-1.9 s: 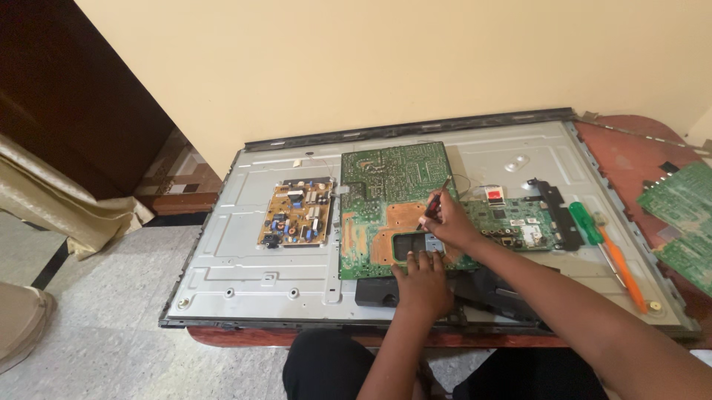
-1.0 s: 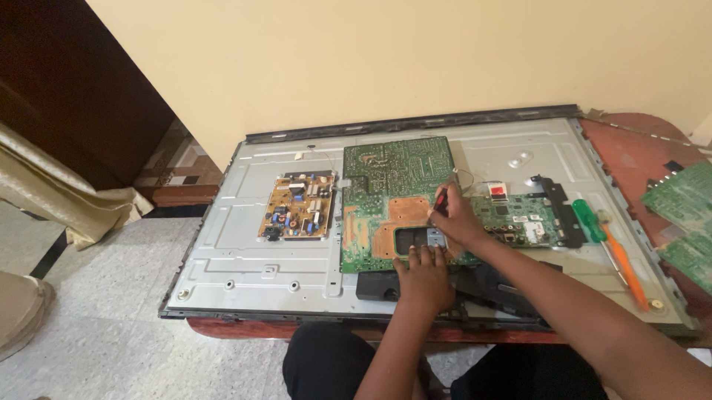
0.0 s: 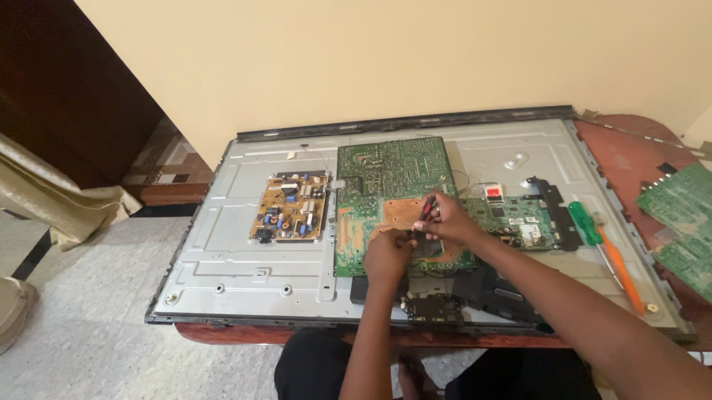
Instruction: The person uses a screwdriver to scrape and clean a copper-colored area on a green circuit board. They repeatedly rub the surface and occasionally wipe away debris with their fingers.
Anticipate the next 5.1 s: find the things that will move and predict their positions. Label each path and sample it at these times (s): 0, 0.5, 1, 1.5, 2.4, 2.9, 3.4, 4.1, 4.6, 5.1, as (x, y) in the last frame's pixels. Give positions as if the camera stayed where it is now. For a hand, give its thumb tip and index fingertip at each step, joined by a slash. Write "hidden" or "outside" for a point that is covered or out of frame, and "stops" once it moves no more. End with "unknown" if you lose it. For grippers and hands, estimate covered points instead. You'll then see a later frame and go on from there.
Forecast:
small red-handled screwdriver: (428, 208) (425, 211) (420, 212) (421, 214) (426, 217) (429, 221) (433, 221) (432, 222) (435, 213) (430, 204)
left hand: (415, 245)/(404, 239) (419, 248)/(413, 249) (419, 255)/(421, 253) (437, 250)/(426, 255) (450, 255)/(435, 263) (448, 251)/(429, 262) (446, 249)/(430, 263) (456, 250)/(431, 261) (457, 247)/(430, 260) (450, 245)/(429, 265)
right hand: (417, 226)/(422, 207) (415, 226)/(414, 204) (415, 221)/(414, 195) (419, 222)/(410, 199) (423, 218)/(409, 207) (426, 215)/(408, 210) (428, 211)/(410, 210) (430, 213)/(412, 209) (429, 211)/(413, 207) (428, 210)/(414, 198)

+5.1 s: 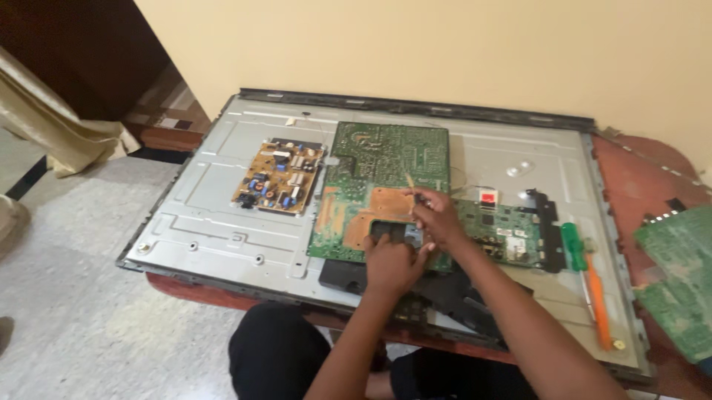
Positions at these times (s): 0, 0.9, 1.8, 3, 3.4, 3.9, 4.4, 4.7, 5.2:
small red-handled screwdriver: (419, 203) (406, 201) (417, 201) (423, 205) (425, 200) (451, 208) (437, 219) (428, 209) (411, 198)
left hand: (430, 249)/(406, 264) (76, 200)/(32, 179) (391, 289)/(391, 261) (376, 288)/(380, 247) (376, 289)/(379, 248) (377, 288)/(382, 249) (378, 286)/(381, 247) (378, 287)/(382, 247) (385, 288)/(383, 248)
right hand: (416, 209)/(404, 193) (404, 207)/(396, 198) (414, 198)/(409, 195) (406, 205)/(407, 201) (416, 199)/(418, 197) (439, 207)/(439, 202) (435, 229)/(427, 220) (432, 213)/(424, 213) (426, 209)/(422, 209)

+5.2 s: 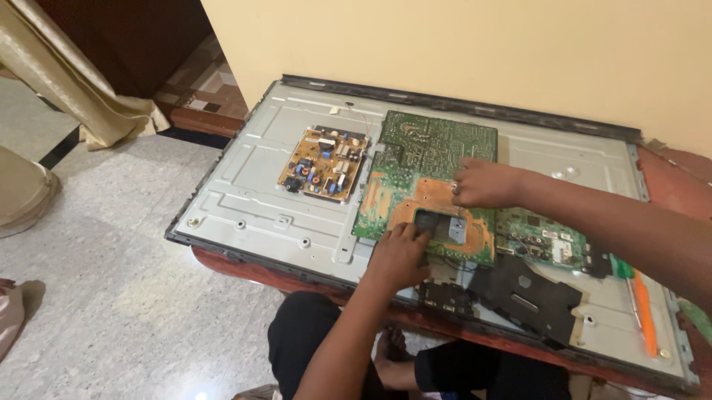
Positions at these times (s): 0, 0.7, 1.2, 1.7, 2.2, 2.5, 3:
small red-handled screwdriver: (458, 188) (468, 204) (470, 200) (477, 202) (467, 170) stops
left hand: (426, 273)/(426, 234) (444, 261)/(421, 220) (444, 259)/(421, 218) (445, 255)/(422, 213) stops
right hand: (473, 200)/(468, 200) (469, 214)/(464, 205) (467, 213)/(472, 206) (474, 197)/(471, 204) (470, 183)/(468, 181) (474, 187)/(471, 184) (472, 193)/(470, 187)

